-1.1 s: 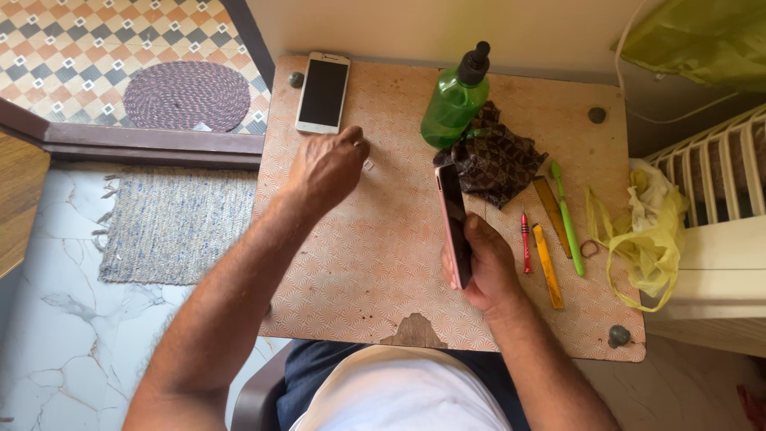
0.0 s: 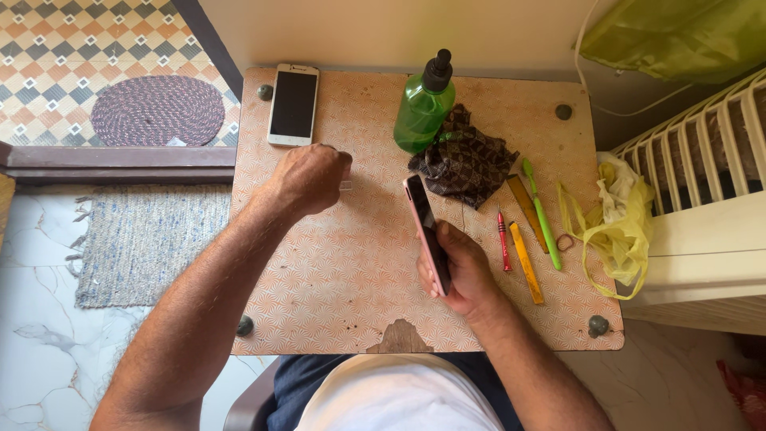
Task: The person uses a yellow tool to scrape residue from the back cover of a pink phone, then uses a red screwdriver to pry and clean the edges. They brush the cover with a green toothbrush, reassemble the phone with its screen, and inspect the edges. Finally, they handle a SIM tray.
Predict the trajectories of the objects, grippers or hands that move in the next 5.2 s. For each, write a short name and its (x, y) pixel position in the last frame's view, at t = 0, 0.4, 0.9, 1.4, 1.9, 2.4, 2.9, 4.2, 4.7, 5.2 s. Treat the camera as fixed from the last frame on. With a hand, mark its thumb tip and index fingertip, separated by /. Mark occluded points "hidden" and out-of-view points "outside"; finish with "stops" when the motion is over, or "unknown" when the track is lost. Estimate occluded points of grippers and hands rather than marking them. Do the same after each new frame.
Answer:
small SIM tray: (346, 183) (361, 194) (385, 211) (385, 217) (385, 218) (384, 221) (379, 216) stops
left hand: (325, 177)/(344, 175) (355, 189)/(359, 198) (376, 216)/(383, 209) (376, 226)/(376, 218) (375, 230)/(375, 221) (374, 230)/(375, 221) (367, 225)/(371, 214) (370, 223)/(372, 216) (361, 216)/(360, 202) (362, 226)/(366, 224)
right hand: (448, 224)/(423, 238) (448, 225)/(424, 240) (450, 232)/(432, 240) (458, 228)/(435, 243) (452, 236)/(432, 239) (447, 239)/(431, 240) (442, 239)/(429, 239) stops

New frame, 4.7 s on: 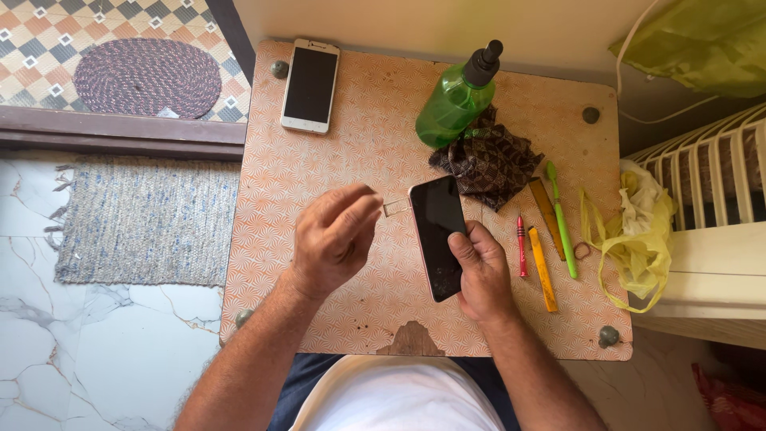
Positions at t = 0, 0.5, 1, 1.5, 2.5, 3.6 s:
pink phone: (439, 238) (437, 240) (456, 231) (457, 240) (444, 249) (437, 245)
left hand: (377, 211)/(379, 197) (377, 221)/(383, 220) (372, 209)/(366, 206) (380, 216)/(377, 208) (385, 223)/(390, 216) (376, 206)/(384, 222)
right hand: (456, 235)/(446, 236) (453, 240)/(445, 239) (471, 229)/(459, 229) (473, 235)/(459, 233) (462, 242)/(449, 238) (454, 243)/(442, 236)

